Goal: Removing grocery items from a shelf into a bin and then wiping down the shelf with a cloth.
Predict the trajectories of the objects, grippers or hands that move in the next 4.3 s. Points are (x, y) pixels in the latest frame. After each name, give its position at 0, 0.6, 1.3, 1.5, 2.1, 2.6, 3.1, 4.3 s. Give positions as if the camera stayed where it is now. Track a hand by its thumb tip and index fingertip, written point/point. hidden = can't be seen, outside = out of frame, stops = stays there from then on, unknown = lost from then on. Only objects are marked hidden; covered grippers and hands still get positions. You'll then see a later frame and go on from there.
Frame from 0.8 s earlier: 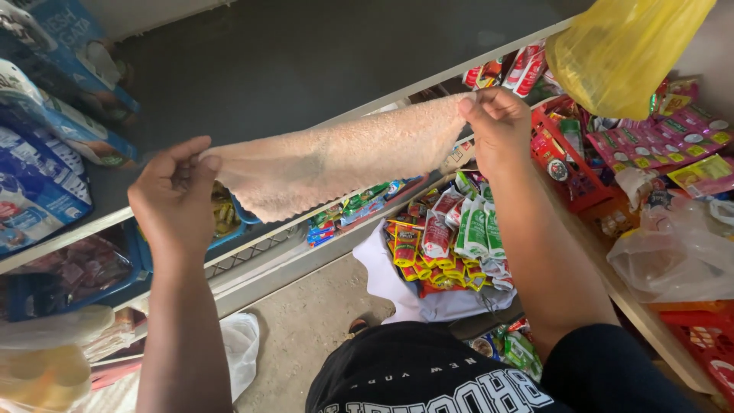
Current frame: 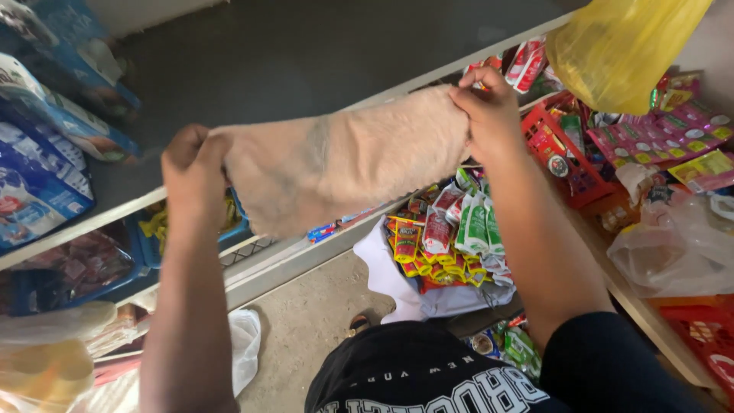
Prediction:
peach cleaning cloth: (342, 158) (352, 177) (364, 146) (411, 163) (369, 148) (320, 92) (376, 79) (477, 260)
left hand: (225, 142)/(227, 154) (356, 166)/(354, 153) (376, 178)/(362, 163) (407, 200)/(401, 183) (355, 173)/(333, 136) (309, 113)/(309, 98) (355, 114)/(359, 95) (414, 239)/(414, 242)
right hand: (453, 94)/(466, 85) (372, 158)/(362, 135) (404, 185)/(404, 153) (430, 189)/(396, 157) (378, 150)/(365, 127) (394, 140)/(390, 124) (463, 151)/(447, 144) (474, 259)/(485, 245)

